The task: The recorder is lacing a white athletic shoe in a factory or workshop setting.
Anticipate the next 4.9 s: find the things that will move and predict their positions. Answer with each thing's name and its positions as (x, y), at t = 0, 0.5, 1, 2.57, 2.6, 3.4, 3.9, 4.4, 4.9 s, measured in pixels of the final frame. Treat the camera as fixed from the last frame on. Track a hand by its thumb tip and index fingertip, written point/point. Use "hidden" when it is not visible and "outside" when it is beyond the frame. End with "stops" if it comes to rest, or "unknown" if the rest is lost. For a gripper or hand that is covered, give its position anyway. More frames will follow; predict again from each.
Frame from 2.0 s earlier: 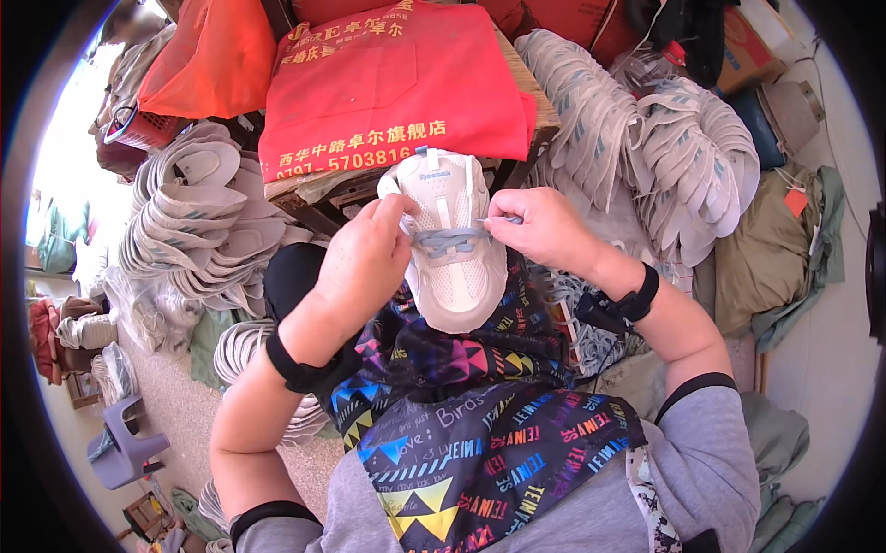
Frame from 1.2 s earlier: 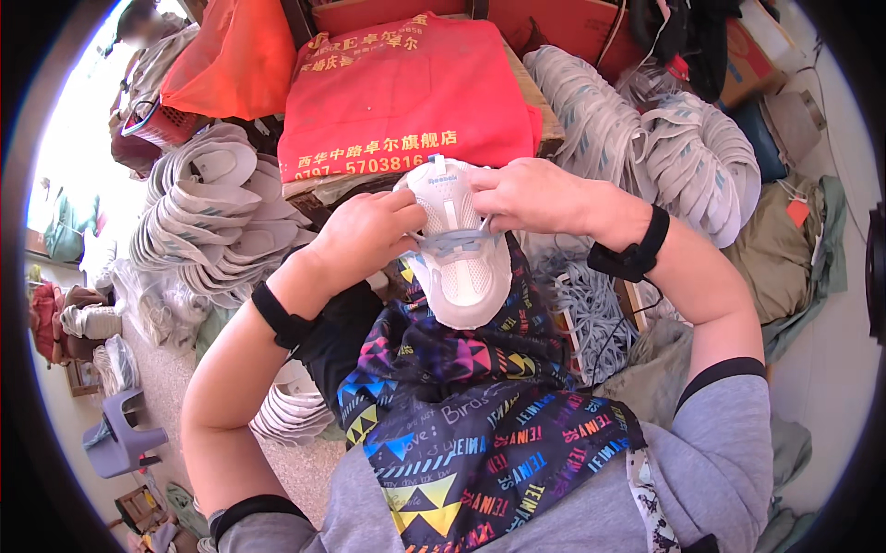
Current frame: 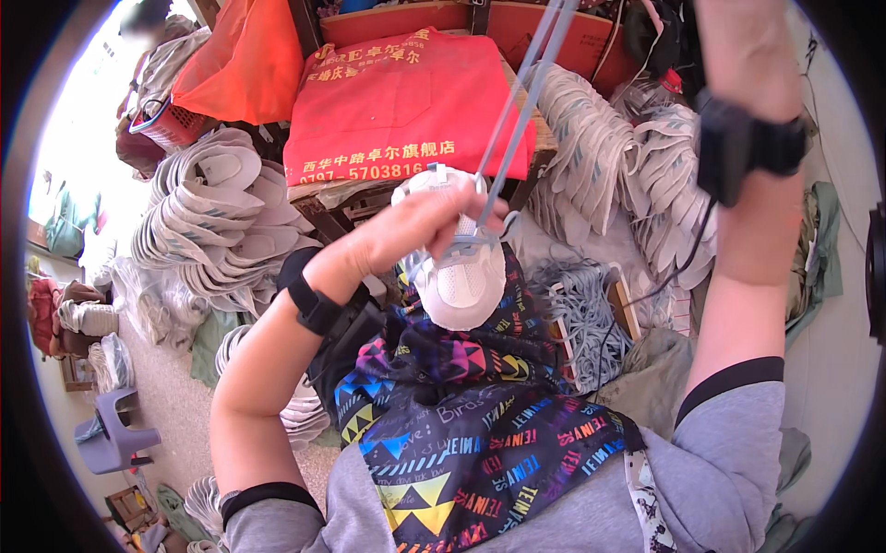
light blue shoelace: (471, 235) (446, 237) (428, 240) (452, 236) (451, 237) (447, 245) stops
left hand: (465, 177)/(491, 208) (418, 105)/(444, 160) (423, 110)/(460, 146) (184, 263)/(182, 245) (200, 258)/(200, 238) (402, 239)/(410, 259) (414, 242)/(412, 260) (404, 234)/(398, 207) (419, 239)/(408, 230)

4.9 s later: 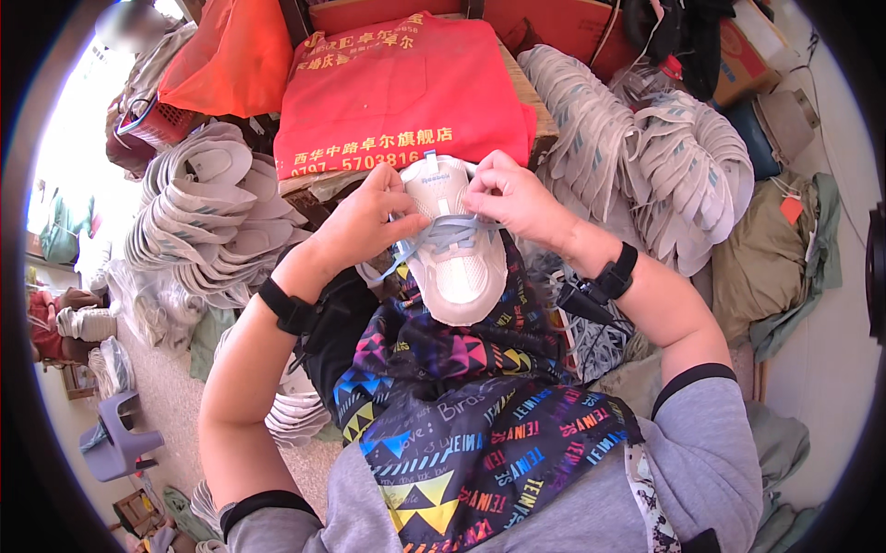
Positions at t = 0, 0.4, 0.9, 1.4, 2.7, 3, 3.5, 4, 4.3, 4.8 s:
light blue shoelace: (447, 232) (444, 235) (426, 236) (417, 239) (455, 225) (454, 234) (453, 235) (458, 225) (459, 225) (442, 233)
left hand: (420, 231)/(408, 221) (433, 167)/(431, 189) (327, 163)/(347, 159) (349, 197)/(355, 191) (436, 214)/(431, 214) (434, 220)/(431, 211) (435, 221)/(431, 216) (430, 232)/(419, 227) (412, 220)/(400, 208) (402, 206)/(404, 195)
right hand: (467, 204)/(472, 204) (460, 202)/(457, 200) (456, 212)/(456, 208) (445, 209)/(432, 189) (371, 144)/(372, 130) (474, 219)/(473, 209) (464, 216)/(471, 211) (652, 158)/(660, 158) (710, 183)/(718, 185) (471, 232)/(471, 217)

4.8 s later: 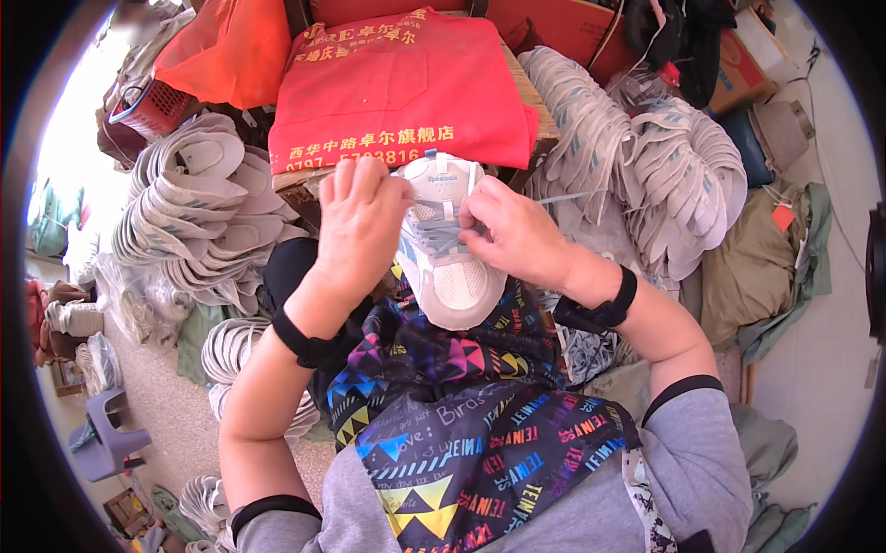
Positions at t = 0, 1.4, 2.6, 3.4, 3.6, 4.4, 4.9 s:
light blue shoelace: (442, 234) (446, 233) (444, 230) (445, 226) (446, 234) (450, 256) (451, 247)
left hand: (401, 204)/(403, 193) (420, 231)/(416, 216) (404, 218)/(392, 216) (290, 192)/(292, 205) (206, 235)/(210, 233) (269, 246)/(265, 224) (400, 230)/(401, 228)
right hand: (470, 233)/(471, 218) (470, 208)/(468, 194) (471, 225)/(467, 214) (499, 212)/(498, 212) (535, 215)/(533, 214) (603, 231)/(600, 225) (489, 215)/(492, 213)

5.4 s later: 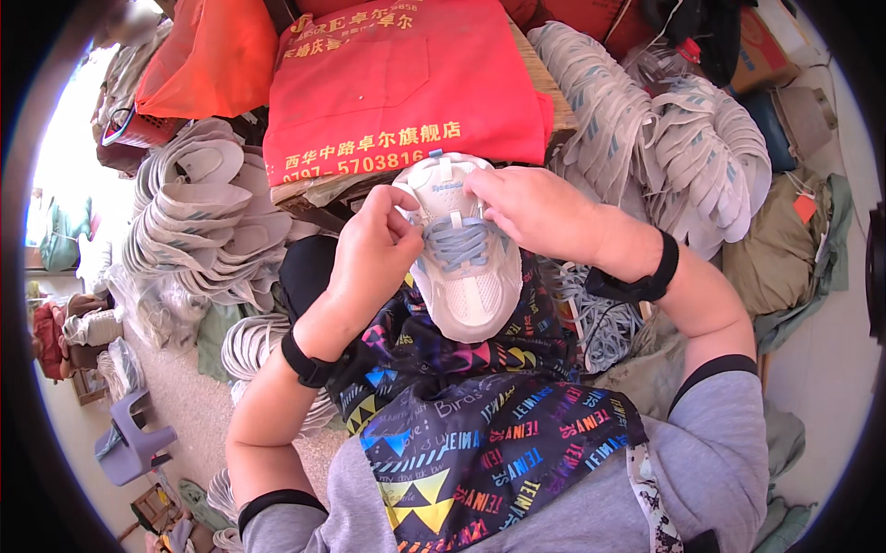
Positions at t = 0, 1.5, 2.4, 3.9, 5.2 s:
left hand: (414, 228)/(409, 214) (454, 139)/(465, 150) (414, 250)/(408, 245) (344, 211)/(341, 190) (382, 209)/(390, 204)
right hand: (491, 210)/(477, 189) (419, 76)/(415, 89) (576, 76)/(581, 84) (492, 200)/(496, 201) (600, 131)/(594, 135)

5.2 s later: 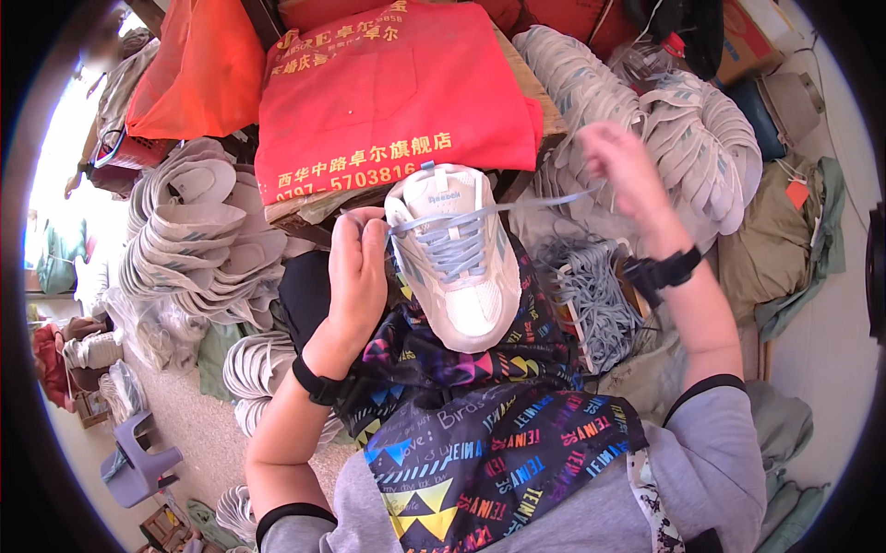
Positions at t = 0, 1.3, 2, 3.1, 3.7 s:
left hand: (374, 224)/(382, 219) (401, 235)/(389, 258) (409, 240)/(402, 230) (320, 205)/(328, 184) (370, 226)/(367, 230)
right hand: (588, 132)/(582, 136) (488, 192)/(476, 180) (467, 212)/(474, 206) (482, 149)/(478, 155) (492, 199)/(498, 196)

